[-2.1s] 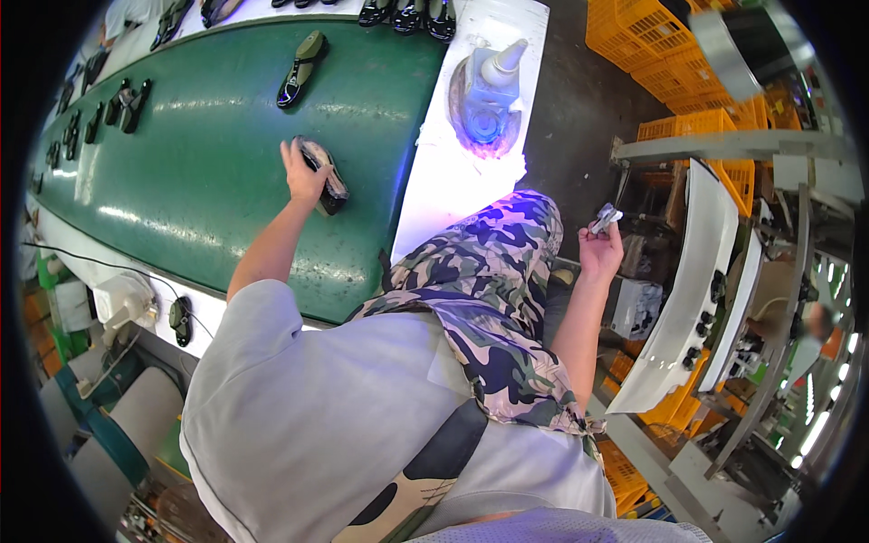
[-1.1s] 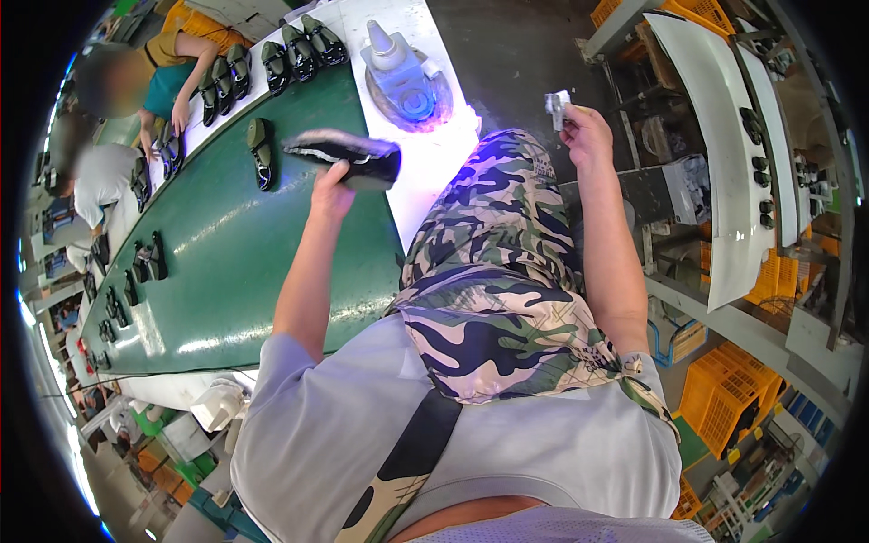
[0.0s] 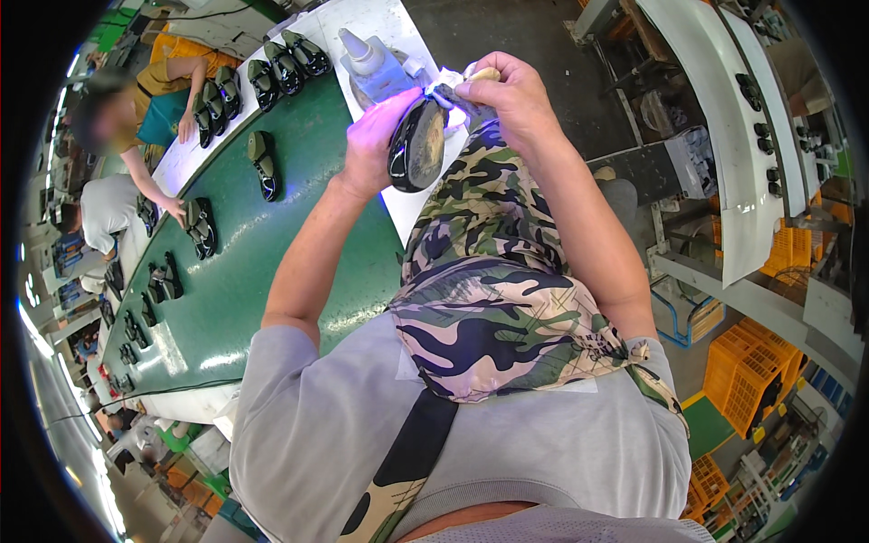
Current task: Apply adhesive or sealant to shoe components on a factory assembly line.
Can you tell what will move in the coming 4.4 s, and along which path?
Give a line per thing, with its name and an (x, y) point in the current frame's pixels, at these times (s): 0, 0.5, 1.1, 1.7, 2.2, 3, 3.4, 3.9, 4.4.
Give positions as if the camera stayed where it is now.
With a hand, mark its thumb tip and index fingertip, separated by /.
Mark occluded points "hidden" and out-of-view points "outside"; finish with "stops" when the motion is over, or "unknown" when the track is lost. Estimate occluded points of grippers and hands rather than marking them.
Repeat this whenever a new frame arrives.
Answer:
glossy black shoe on a green last: (417, 143) (430, 128) (421, 152) (412, 142) (405, 129) (424, 84) outside hidden hidden
small applicator brush with a cloth-wrapped tip: (459, 88) (464, 59) (449, 85) (452, 135) (489, 125) (524, 114) (591, 114) (587, 150) (597, 148)
left hand: (427, 135)/(419, 94) (425, 171)/(420, 129) (419, 190)/(435, 148) (406, 156)/(423, 128) (396, 134)/(408, 109) (462, 119)/(439, 71) (593, 24)/outside unknown
right hand: (459, 89)/(468, 79) (466, 65)/(479, 57) (457, 89)/(471, 83) (457, 140)/(469, 130) (492, 133)/(506, 128) (523, 118)/(536, 117) (600, 118)/(602, 121) (591, 146)/(593, 151) (606, 150)/(604, 151)

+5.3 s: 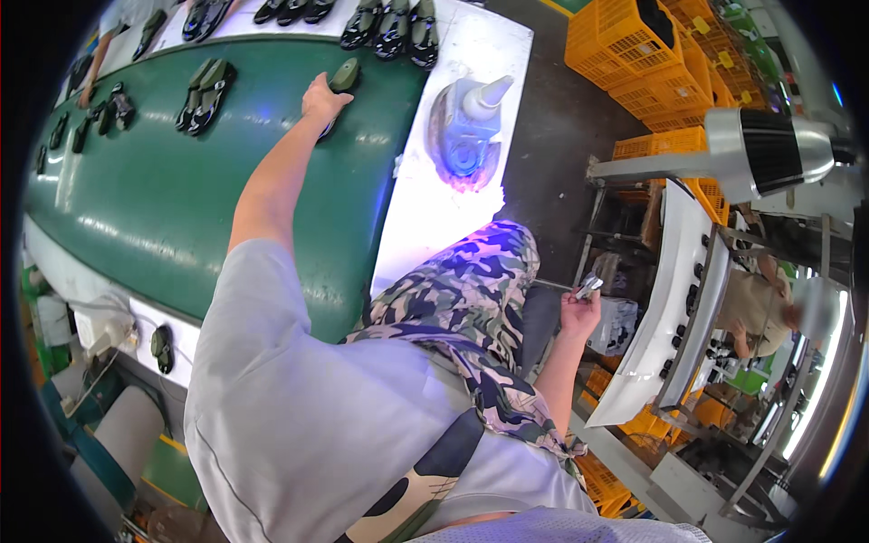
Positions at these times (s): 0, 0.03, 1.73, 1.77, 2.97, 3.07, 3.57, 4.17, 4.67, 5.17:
glossy black shoe on a green last: (335, 95) (339, 94) (502, 220) (504, 235) (539, 268) (543, 270) (529, 281) (524, 275) (525, 260) (507, 226)
small applicator brush with a cloth-wrapped tip: (588, 288) (587, 290) (566, 236) (566, 233) (596, 261) (604, 257) (589, 245) (549, 263) (544, 288) (553, 251)
left hand: (348, 96)/(322, 73) (351, 96)/(327, 73) (480, 235)/(495, 199) (485, 239)/(503, 205) (491, 268)/(522, 240) (485, 281)/(513, 249) (499, 288)/(522, 255) (510, 258)/(518, 244) (508, 236)/(519, 223) (480, 195)/(501, 173)
right hand: (599, 291)/(593, 286) (598, 293)/(592, 287) (572, 247)/(577, 246) (571, 243)/(577, 241) (593, 267)/(602, 270) (601, 263)/(609, 266) (587, 250)/(598, 255) (548, 268)/(561, 272) (544, 294)/(556, 297) (558, 255)/(565, 258)

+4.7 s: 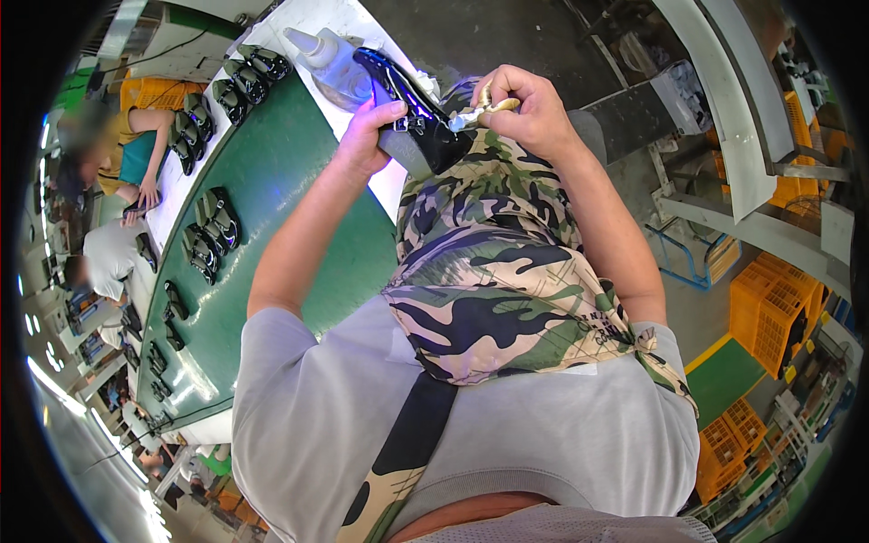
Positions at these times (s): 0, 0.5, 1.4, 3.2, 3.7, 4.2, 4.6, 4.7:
glossy black shoe on a green last: (413, 114) (361, 112) (277, 127) (304, 50) hidden hidden outside outside
small applicator brush with a cloth-wrapped tip: (478, 113) (443, 77) (367, 65) (506, 39) (560, 105) (565, 100) (562, 105) (557, 104)
left hand: (407, 108)/(418, 87) (338, 114)/(358, 76) (328, 120)/(293, 103) (343, 58)/(304, 26) unknown
right hand: (487, 118)/(502, 109) (450, 75)/(464, 69) (376, 58)/(385, 51) (509, 38)/(524, 39) (568, 101)/(569, 108) (571, 97)/(574, 105) (568, 103)/(572, 111) (562, 105)/(568, 111)

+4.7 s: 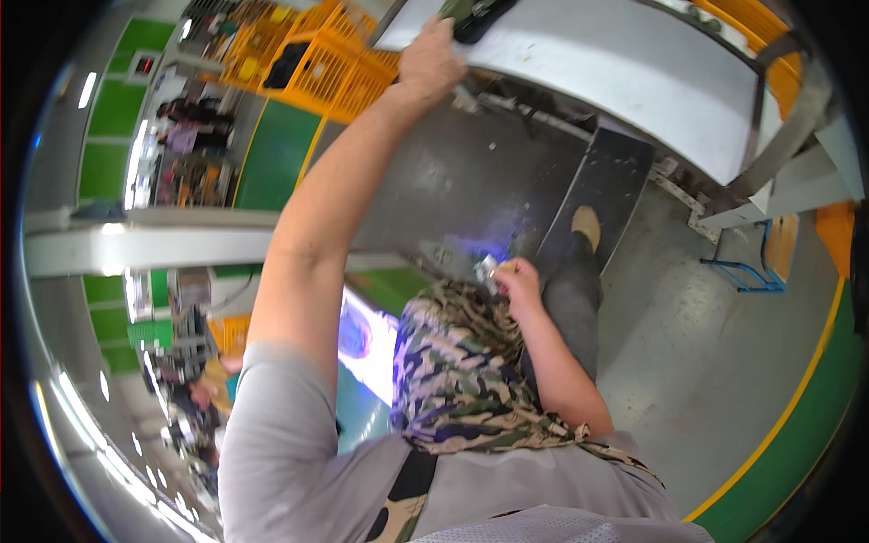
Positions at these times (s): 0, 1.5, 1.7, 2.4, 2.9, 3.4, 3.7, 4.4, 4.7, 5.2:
glossy black shoe on a green last: hidden (342, 388) (345, 382) (404, 406) (414, 408) (378, 386) (361, 376) (354, 394) (355, 395) (352, 377)
small applicator brush with a cloth-wrapped tip: (490, 271) (436, 258) (397, 291) (377, 310) (382, 304) (386, 298) (372, 303) (325, 336) (323, 341) (317, 367)
left hand: (459, 49)/(450, 21) (335, 385)/(325, 393) (339, 381)/(332, 388) (413, 415)/(391, 399) (410, 417)/(405, 420) (360, 401)/(363, 385) (351, 391)/(346, 375) (328, 392)/(307, 391) (326, 392)/(307, 392) (338, 382)/(311, 373)
right hand: (494, 269)/(503, 269) (437, 256)/(439, 248) (396, 288)/(397, 282) (378, 307)/(377, 305) (382, 303)/(385, 296) (385, 294)/(388, 289) (376, 303)/(377, 301) (324, 335)/(326, 327) (321, 339)/(322, 331) (317, 367)/(315, 358)

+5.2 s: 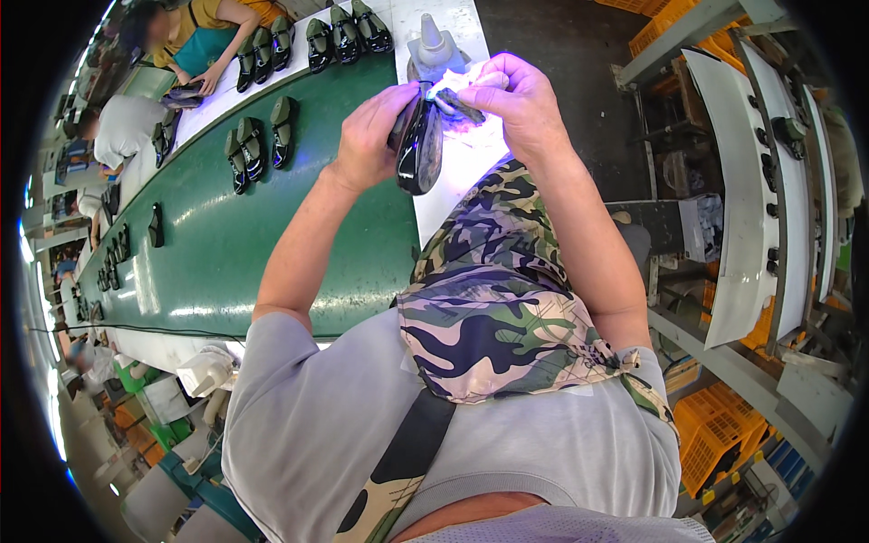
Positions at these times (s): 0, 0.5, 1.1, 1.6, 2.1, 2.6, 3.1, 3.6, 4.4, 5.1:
glossy black shoe on a green last: (418, 140) (440, 118) (443, 154) (441, 151) (447, 130) (466, 124) (484, 121) (516, 96) hidden hidden
small applicator brush with a cloth-wrapped tip: (462, 92) (487, 69) (502, 68) (486, 103) (490, 130) (534, 147) (558, 131) (595, 147) (614, 189) (619, 191)
left hand: (421, 130)/(418, 88) (430, 159)/(432, 119) (435, 191)/(448, 157) (437, 160)/(458, 149) (441, 122)/(459, 118) (460, 106)/(477, 102) (470, 102)/(493, 88) (519, 106)/(522, 82) unknown
right hand: (466, 94)/(477, 83) (485, 72)/(497, 62) (501, 71)/(516, 68) (486, 108)/(499, 102) (491, 135)/(504, 127) (534, 155)/(552, 150) (559, 133)/(569, 131) (595, 148)/(604, 151) (618, 187)/(617, 194) (629, 193)/(625, 193)

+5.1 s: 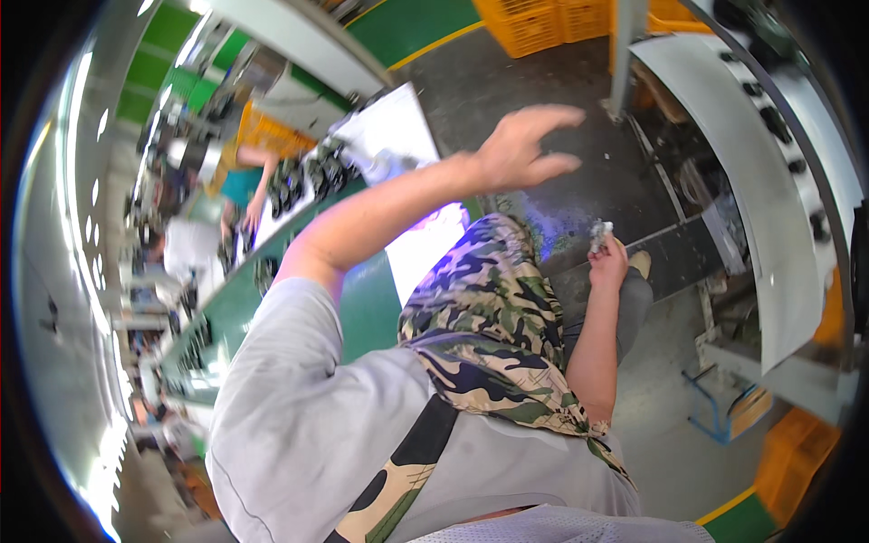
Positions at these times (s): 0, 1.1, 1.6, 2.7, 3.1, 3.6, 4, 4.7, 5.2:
glossy black shoe on a green last: hidden (346, 227) (374, 281) (381, 218) (398, 253) (409, 239) (427, 231) (419, 252) (418, 249)
small applicator brush with a cloth-wrapped tip: (600, 235) (619, 228) (568, 201) (486, 180) (433, 182) (420, 205) (417, 194) (423, 187) (424, 224)
left hand: (570, 165)/(576, 120) (349, 227)/(336, 224) (370, 292)/(366, 269) (397, 237)/(386, 210) (389, 235)/(377, 216) (401, 224)/(392, 203) (415, 253)/(412, 220) (394, 283)/(426, 239) (396, 251)/(424, 237)
right hand: (610, 233)/(609, 234) (627, 222)/(623, 221) (575, 192)/(573, 192) (491, 184)/(502, 178) (431, 184)/(440, 177) (419, 207)/(428, 198) (414, 199)/(425, 191) (425, 192)/(434, 186) (427, 229)/(435, 222)

